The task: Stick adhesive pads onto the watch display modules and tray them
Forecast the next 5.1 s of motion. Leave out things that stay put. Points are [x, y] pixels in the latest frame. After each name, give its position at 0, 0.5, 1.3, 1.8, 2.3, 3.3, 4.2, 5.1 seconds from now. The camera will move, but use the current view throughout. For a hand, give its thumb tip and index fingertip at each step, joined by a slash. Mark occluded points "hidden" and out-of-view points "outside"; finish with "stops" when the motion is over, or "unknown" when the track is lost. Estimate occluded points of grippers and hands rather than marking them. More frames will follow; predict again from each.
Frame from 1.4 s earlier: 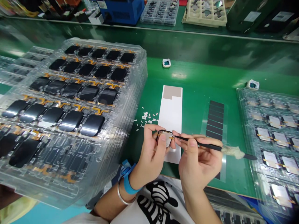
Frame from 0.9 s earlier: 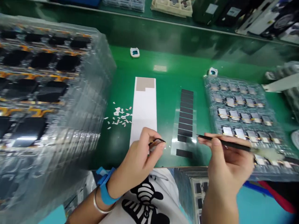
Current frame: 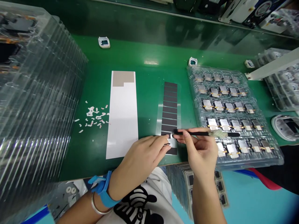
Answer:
black tweezers with taped handle: [206, 134] [232, 147] [177, 158] [176, 156] [175, 153] [173, 156] [174, 155] [253, 105]
watch display module: [166, 144] [138, 143] [117, 136] [119, 133] [118, 133] [117, 133] [122, 133] [247, 88]
left hand: [169, 147]/[168, 145] [149, 142]/[154, 139] [129, 138]/[139, 114] [130, 136]/[140, 113] [130, 136]/[138, 112] [130, 136]/[138, 113] [131, 134]/[138, 111] [137, 136]/[137, 110]
right hand: [183, 131]/[189, 131] [195, 136]/[204, 139] [144, 142]/[153, 145] [145, 141]/[154, 145] [146, 139]/[153, 142] [143, 141]/[149, 145] [143, 142]/[147, 144] [218, 101]/[223, 109]

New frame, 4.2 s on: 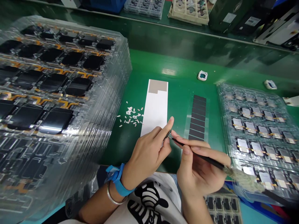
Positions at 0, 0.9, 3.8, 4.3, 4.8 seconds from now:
black tweezers with taped handle: [222, 167] outside hidden [158, 142] [164, 134]
watch display module: [167, 136] [263, 119] hidden [233, 107] [233, 107]
left hand: [166, 138]/[174, 118] [178, 141]/[178, 118] [152, 128]/[154, 128] stops
right hand: [181, 147]/[194, 151] [259, 124]/[263, 132] unknown

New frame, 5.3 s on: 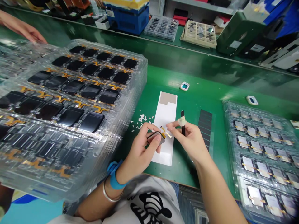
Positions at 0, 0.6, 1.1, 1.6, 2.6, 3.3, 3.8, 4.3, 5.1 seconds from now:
black tweezers with taped handle: [183, 126] [182, 129] [182, 136] [179, 135] [186, 96] [216, 147] [209, 151] [205, 150] [209, 149]
watch display module: [156, 138] [158, 137] [157, 137] [157, 137] [168, 145] [160, 140] stops
gray adhesive pad: hidden hidden hidden hidden [163, 102] [171, 138] [168, 137] [165, 139] hidden
left hand: [160, 134]/[159, 135] [163, 138]/[160, 138] [160, 135]/[159, 137] [163, 137]/[159, 137] [169, 148]/[173, 144] [164, 138]/[162, 137] [166, 138]/[162, 137] [161, 136]/[164, 136] [166, 138]/[160, 138]
right hand: [168, 128]/[167, 130] [164, 135]/[163, 143] [164, 136]/[163, 141] [164, 135]/[163, 141] [172, 97]/[178, 97] [194, 138]/[203, 140] [191, 142]/[199, 145] [185, 141]/[192, 145] [190, 141]/[198, 144]

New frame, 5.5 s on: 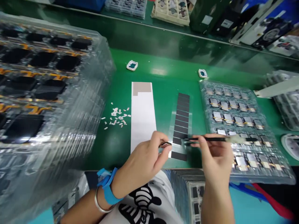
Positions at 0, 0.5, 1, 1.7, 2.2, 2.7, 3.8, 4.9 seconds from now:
black tweezers with taped handle: [222, 139] [216, 142] [219, 143] [230, 166] [209, 159] [206, 154] [202, 157] [203, 148]
watch display module: [165, 144] [178, 145] [172, 146] [158, 142] [155, 135] stops
left hand: [166, 146]/[165, 144] [179, 147]/[181, 150] [175, 146]/[177, 147] [165, 141]/[174, 134] [158, 139]/[164, 117] [156, 139]/[163, 116] stops
right hand: [199, 136]/[206, 135] [196, 141]/[201, 141] [199, 140]/[205, 140] [189, 149]/[206, 154] [175, 143]/[189, 147] [174, 140]/[187, 144] [171, 142]/[183, 146] [175, 138]/[186, 141]

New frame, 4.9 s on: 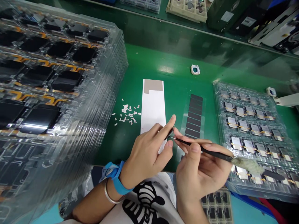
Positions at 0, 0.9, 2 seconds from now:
black tweezers with taped handle: [227, 158] [229, 164] [229, 166]

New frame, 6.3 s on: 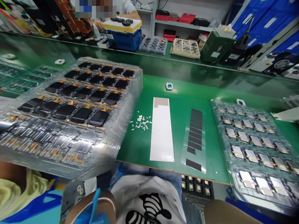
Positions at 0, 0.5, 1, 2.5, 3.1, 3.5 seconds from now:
black tweezers with taped handle: hidden hidden [221, 145] [172, 119] [171, 120] [171, 123]
watch display module: hidden hidden [154, 128] [151, 134] [150, 131] [150, 131]

